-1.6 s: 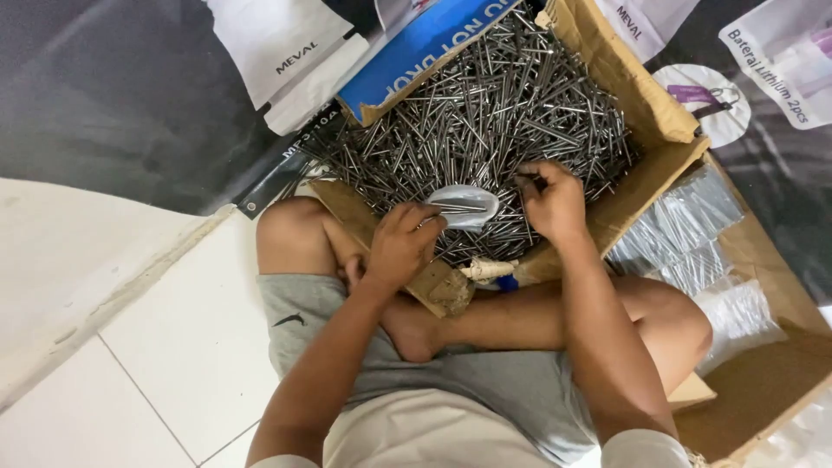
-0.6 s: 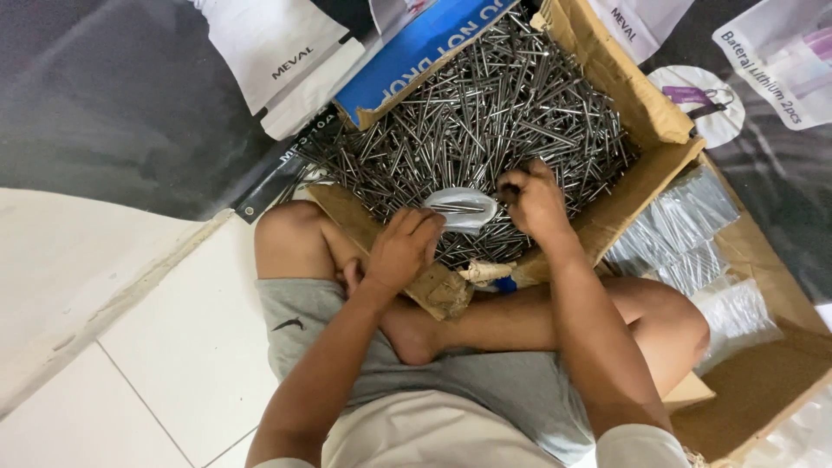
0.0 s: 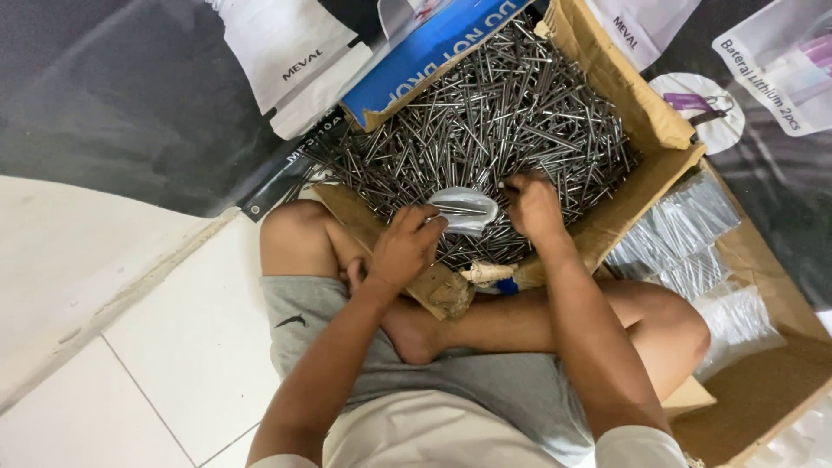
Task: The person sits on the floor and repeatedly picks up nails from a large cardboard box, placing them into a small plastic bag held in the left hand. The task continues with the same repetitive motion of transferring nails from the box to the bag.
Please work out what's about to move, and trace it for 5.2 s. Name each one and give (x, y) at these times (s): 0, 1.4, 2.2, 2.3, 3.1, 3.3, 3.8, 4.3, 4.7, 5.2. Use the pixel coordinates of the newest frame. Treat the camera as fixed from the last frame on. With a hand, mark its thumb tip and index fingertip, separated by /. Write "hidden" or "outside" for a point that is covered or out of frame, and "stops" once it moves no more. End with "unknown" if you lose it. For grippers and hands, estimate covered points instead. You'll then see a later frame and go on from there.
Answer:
small bunch of steel nails: (510, 189) (463, 210) (463, 205) (460, 206) hidden hidden hidden hidden hidden hidden
small bunch of steel nails: hidden hidden hidden hidden hidden hidden hidden hidden (516, 184) (529, 173)
right hand: (509, 199)/(503, 187) (490, 214)/(480, 205) (477, 210)/(474, 193) (483, 208)/(482, 190) (499, 223)/(498, 206) (509, 221)/(506, 208) (500, 222)/(497, 202) (545, 178)/(543, 166) (508, 191)/(506, 178) (523, 165)/(525, 165)

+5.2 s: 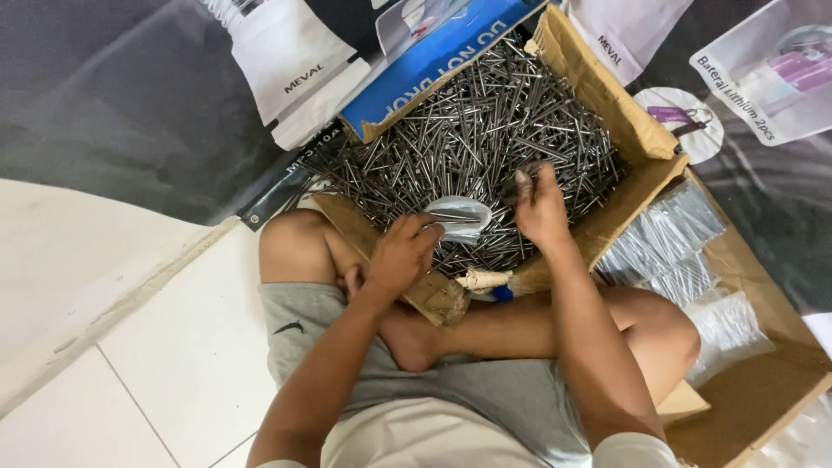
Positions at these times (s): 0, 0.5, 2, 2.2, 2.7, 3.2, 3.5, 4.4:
small bunch of steel nails: (524, 182) (498, 194) (454, 218) (453, 217) hidden hidden hidden hidden
right hand: (518, 174)/(519, 174) (495, 200)/(493, 193) (464, 227)/(456, 213) (466, 227)/(460, 213) (479, 209)/(481, 198) (501, 217)/(493, 201) (506, 224)/(502, 212) (496, 209)/(500, 195)

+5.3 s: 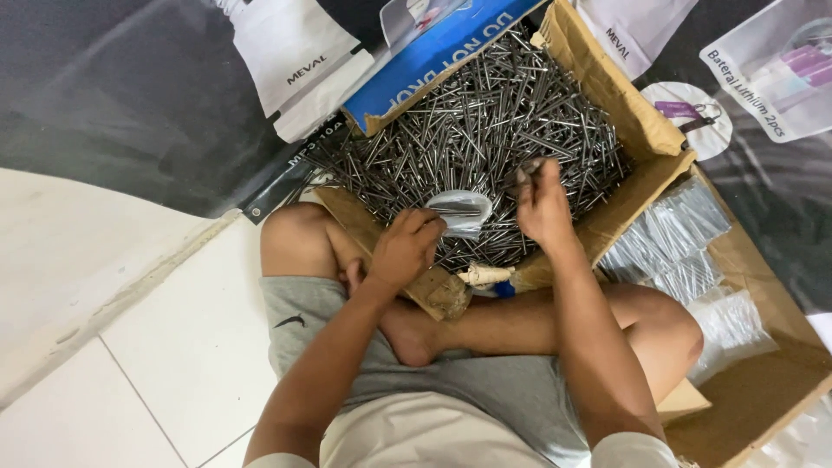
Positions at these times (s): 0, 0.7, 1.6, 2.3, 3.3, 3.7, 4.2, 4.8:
small clear plastic bag of nails: (459, 212) (457, 212) (459, 213) (458, 212) (456, 201) (467, 200) (472, 201) (459, 216)
small bunch of steel nails: (529, 173) (462, 208) (460, 209) hidden hidden hidden hidden hidden
small bunch of steel nails: hidden hidden hidden hidden hidden (516, 184) (517, 180) (489, 206)
left hand: (437, 232)/(441, 229) (437, 229)/(441, 229) (437, 229)/(441, 231) (434, 229)/(439, 229) (437, 229)/(435, 194) (454, 212)/(462, 184) (462, 209)/(465, 211) (446, 246)/(451, 240)
right hand: (522, 179)/(526, 169) (497, 219)/(478, 209) (483, 221)/(484, 197) (498, 194)/(496, 179) (513, 219)/(513, 218) (510, 188)/(507, 182) (508, 183)/(516, 182) (493, 211)/(490, 197)

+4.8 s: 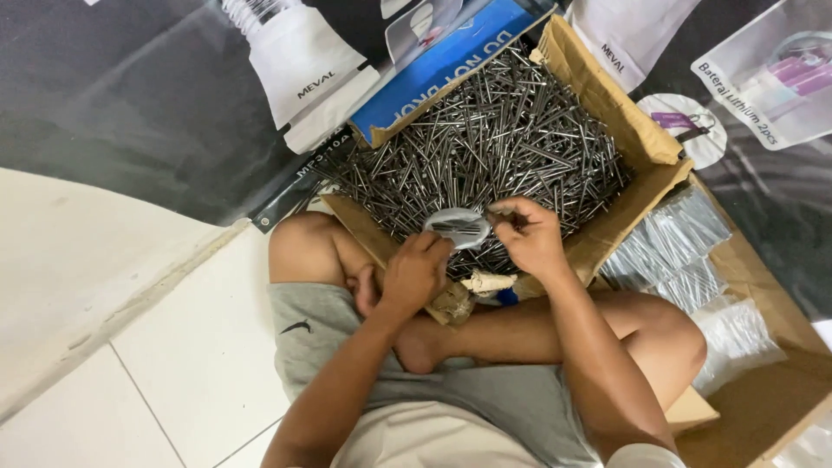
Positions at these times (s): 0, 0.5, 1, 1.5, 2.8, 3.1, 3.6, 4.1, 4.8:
small bunch of steel nails: (486, 217) (459, 230) (456, 231) hidden hidden hidden hidden hidden hidden
small bunch of steel nails: hidden hidden hidden hidden (519, 203) (500, 210) (457, 233) stops
right hand: (490, 222)/(488, 208) (469, 240)/(466, 231) (469, 245)/(466, 236) (482, 237)/(475, 225) (515, 207)/(537, 159) (500, 205)/(511, 191) (474, 247)/(469, 235) (472, 237)/(469, 228) (471, 244)/(465, 228)

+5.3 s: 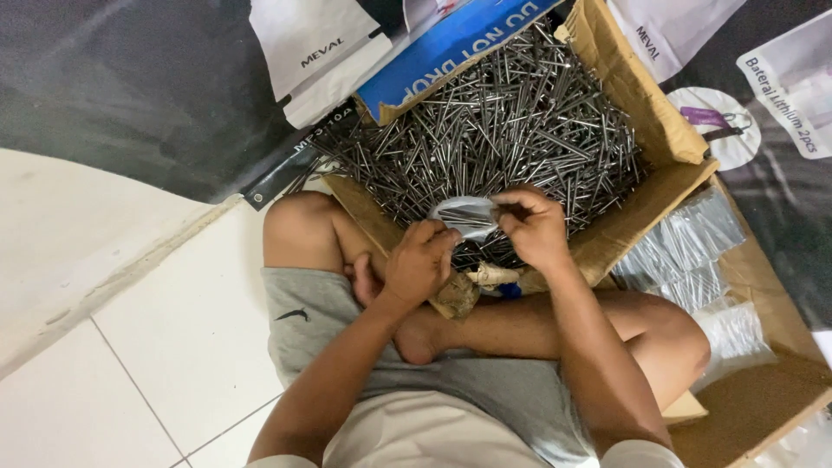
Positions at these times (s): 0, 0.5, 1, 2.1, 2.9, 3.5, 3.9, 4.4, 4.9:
right hand: (497, 219)/(491, 203) (504, 227)/(501, 209) (493, 210)/(505, 197) (506, 219)/(489, 210) (510, 230)/(497, 220) (495, 230)/(483, 219) (482, 220)/(470, 200) (489, 217)/(491, 202) (512, 211)/(503, 192)

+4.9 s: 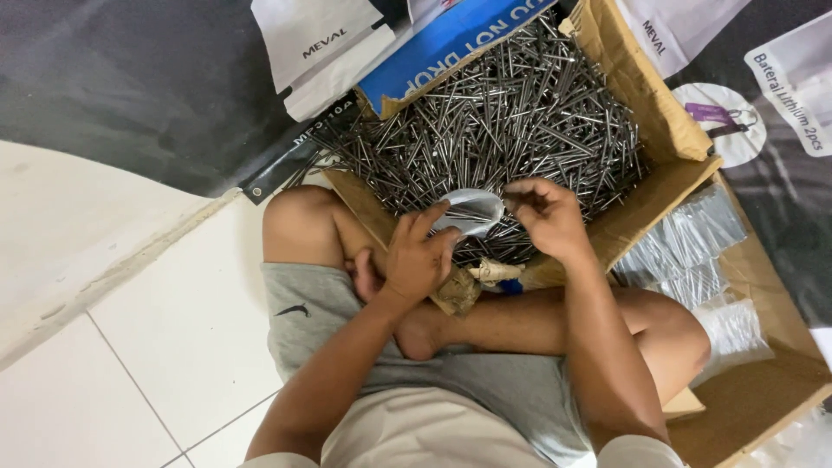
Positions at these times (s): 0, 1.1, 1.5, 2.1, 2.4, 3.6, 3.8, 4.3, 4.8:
small bunch of steel nails: hidden hidden (550, 194) (544, 209) (483, 215) (475, 213) (472, 212) hidden hidden
right hand: (515, 208)/(507, 188) (519, 242)/(515, 228) (546, 202)/(545, 192) (563, 219)/(562, 204) (508, 229)/(503, 217) (494, 219)/(492, 209) (488, 222)/(486, 212) (505, 212)/(496, 198) (524, 213)/(520, 191)

